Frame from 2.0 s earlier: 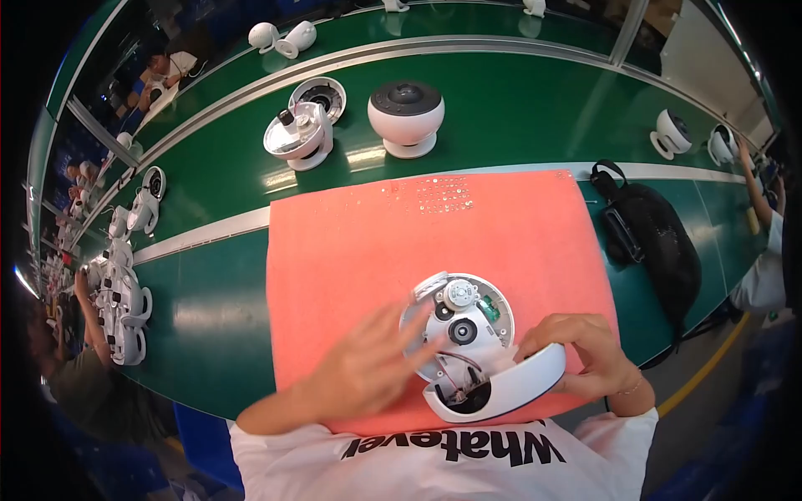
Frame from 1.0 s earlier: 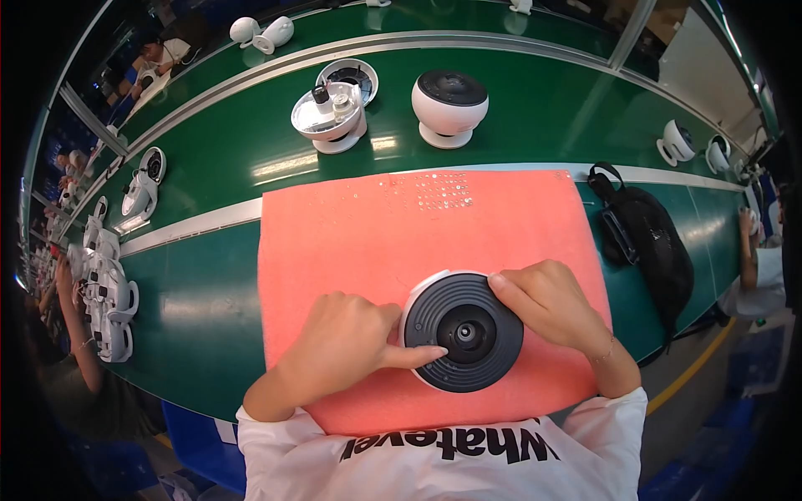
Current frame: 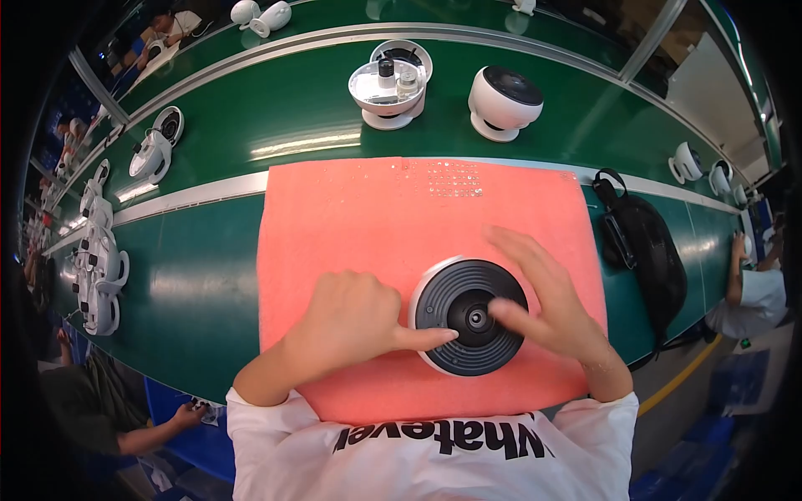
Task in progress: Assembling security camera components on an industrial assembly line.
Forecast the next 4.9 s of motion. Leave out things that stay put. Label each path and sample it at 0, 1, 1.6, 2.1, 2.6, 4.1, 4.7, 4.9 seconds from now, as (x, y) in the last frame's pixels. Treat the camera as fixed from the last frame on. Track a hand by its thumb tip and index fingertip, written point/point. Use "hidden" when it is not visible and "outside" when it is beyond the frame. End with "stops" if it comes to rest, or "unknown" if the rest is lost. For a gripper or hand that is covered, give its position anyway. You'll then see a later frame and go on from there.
white dome camera with black face: (469, 316) (327, 129) (362, 143) (531, 184) (542, 184) stops
white dome camera with black face: (390, 85) (390, 85) (390, 85) (437, 80) (400, 163) (286, 351) (235, 353) (226, 353)
left hand: (422, 339)/(369, 319) (230, 157)/(275, 123) (303, 149)/(333, 148) (421, 95)/(415, 92) (290, 108)/(328, 122) (269, 365)/(234, 340) (245, 364)/(218, 342) (237, 364)/(211, 341)
right hand: (492, 306)/(491, 234) (304, 232)/(360, 99) (420, 135)/(389, 153) (586, 197)/(564, 199) (522, 238)/(501, 214) (345, 306)/(365, 322) (260, 383)/(247, 347) (263, 390)/(228, 369)

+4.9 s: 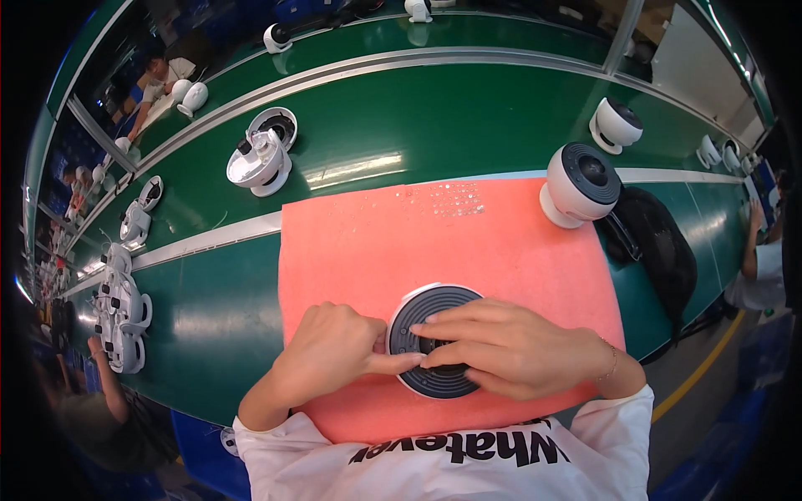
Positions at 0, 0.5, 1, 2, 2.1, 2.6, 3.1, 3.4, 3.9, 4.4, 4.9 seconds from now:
white dome camera with black face: (441, 341) (403, 347) (372, 354) (235, 288) (180, 259) (352, 120) (399, 113) stops
white dome camera with black face: (262, 153) (262, 153) (262, 153) (262, 153) (262, 153) (262, 153) (282, 133) (269, 143) (266, 328) (254, 362) (236, 350)
left hand: (416, 365)/(365, 355) (382, 369)/(333, 359) (350, 372)/(313, 362) (247, 313)/(247, 223) (169, 269)/(225, 173) (290, 126)/(321, 141) (252, 145)/(265, 148) (201, 139)/(236, 141) (318, 247)/(338, 259) (257, 318)/(270, 298) (233, 365)/(244, 336)
right hand: (469, 372)/(436, 361) (412, 376)/(395, 349) (379, 392)/(346, 363) (258, 332)/(269, 197) (242, 321)/(243, 181) (370, 126)/(399, 116) (362, 140)/(375, 141) (367, 193)/(328, 144) (358, 386)/(363, 347) (321, 376)/(325, 330) (268, 348)/(288, 325)

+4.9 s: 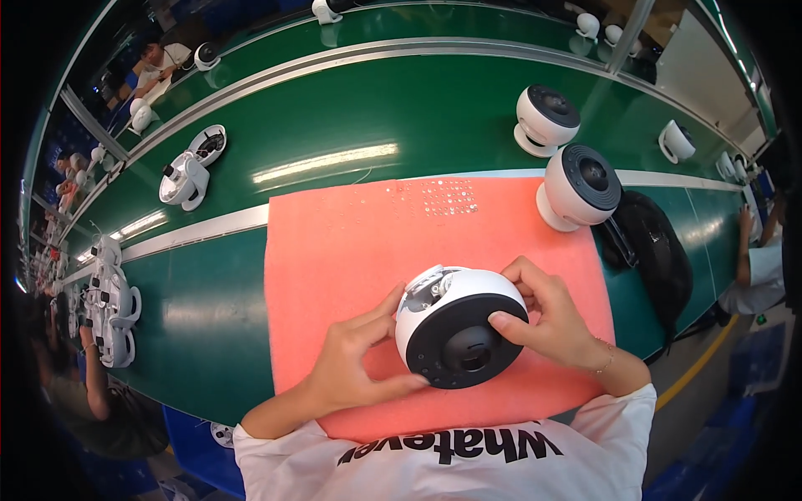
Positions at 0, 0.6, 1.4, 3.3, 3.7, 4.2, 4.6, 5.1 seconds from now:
white dome camera with black face: (461, 327) (414, 332) (360, 348) (193, 348) (68, 318) (160, 186) (289, 157) (206, 186)
white dome camera with black face: (192, 169) (192, 169) (192, 169) (192, 169) (192, 169) (192, 169) (192, 169) (210, 172)
left hand: (408, 356)/(415, 321) (394, 359)/(350, 348) (365, 363)/(323, 353) (281, 380)/(279, 303) (169, 285)/(190, 221) (195, 168)/(235, 144) (220, 172)/(213, 184) (180, 177)/(195, 173)
right hand: (489, 318)/(494, 296) (449, 279)/(480, 295) (410, 367)/(378, 348) (278, 357)/(308, 287) (203, 311)/(205, 196) (232, 198)/(266, 125) (337, 147)/(357, 152) (277, 222)/(282, 161)

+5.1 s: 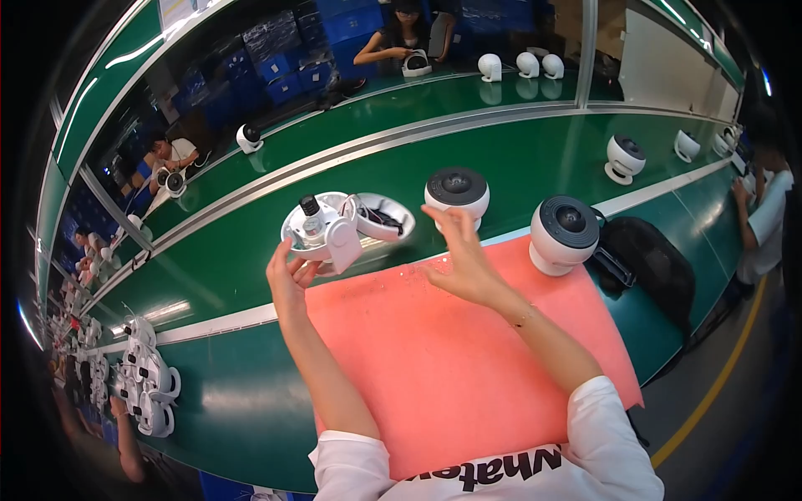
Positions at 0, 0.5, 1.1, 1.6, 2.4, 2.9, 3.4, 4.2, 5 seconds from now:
white dome camera with black face: (338, 229) (413, 308) (486, 389) (465, 377) (464, 381) (459, 383) (465, 381) (415, 339) (412, 230)
left hand: (284, 239)/(293, 239) (357, 253)/(372, 250) (431, 397)/(432, 357) (442, 433)/(441, 413) (452, 414)/(406, 418) (452, 413)/(403, 415) (455, 409)/(405, 418) (429, 369)/(382, 305) (370, 241)/(385, 230)
right hand: (425, 272)/(428, 214) (511, 338)/(525, 302) (563, 407)/(520, 388) (472, 348)/(463, 336) (462, 342)/(493, 335) (491, 402)/(461, 380) (479, 350)/(480, 336) (433, 341)/(420, 278) (424, 245)/(429, 221)

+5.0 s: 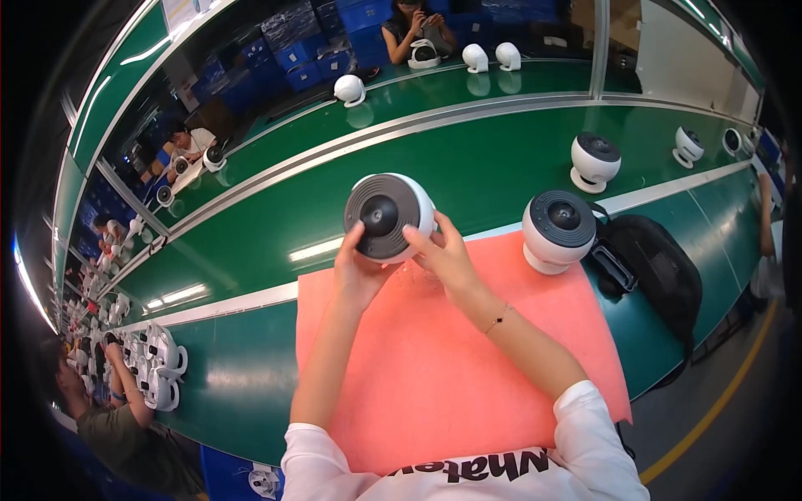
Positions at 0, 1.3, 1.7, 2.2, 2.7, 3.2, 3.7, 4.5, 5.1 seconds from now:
white dome camera with black face: (558, 230) (554, 236) (499, 208) (394, 221) (422, 270) (423, 359) (413, 352) (422, 346) (409, 339)
white dome camera with black face: (390, 218) (414, 191) stops
left hand: (358, 225)/(376, 212) (509, 227)/(518, 233) (469, 187)/(472, 159) (239, 244)/(240, 171) (386, 259)/(390, 240) (382, 351)/(375, 324) (416, 396)/(377, 366) (409, 376)/(365, 382) (396, 355)/(398, 324)
right hand: (408, 231)/(420, 205) (552, 267)/(560, 185) (508, 267)/(477, 228) (430, 306)/(400, 399) (429, 322)/(390, 238) (454, 381)/(410, 400) (442, 406)/(408, 321) (425, 310)/(460, 310) (417, 323)/(425, 304)

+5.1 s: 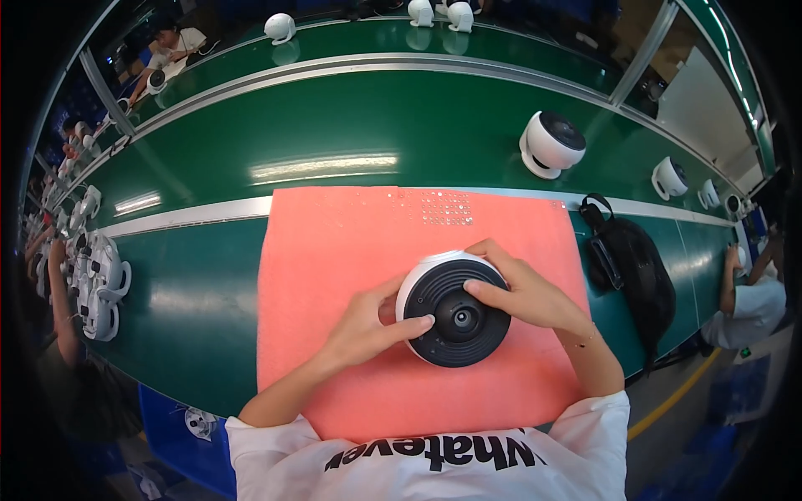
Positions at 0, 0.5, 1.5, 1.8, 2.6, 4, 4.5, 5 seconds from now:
white dome camera with black face: (454, 309) (441, 241) (445, 137) (549, 147) stops
left hand: (436, 327)/(427, 282) (403, 275)/(393, 193) (411, 174)/(402, 162) (425, 192)/(426, 191) (429, 197)/(429, 194) stops
right hand: (464, 290)/(466, 266) (437, 260)/(457, 188) (454, 144)/(456, 155) (423, 188)/(429, 181) (426, 192)/(426, 186) unknown

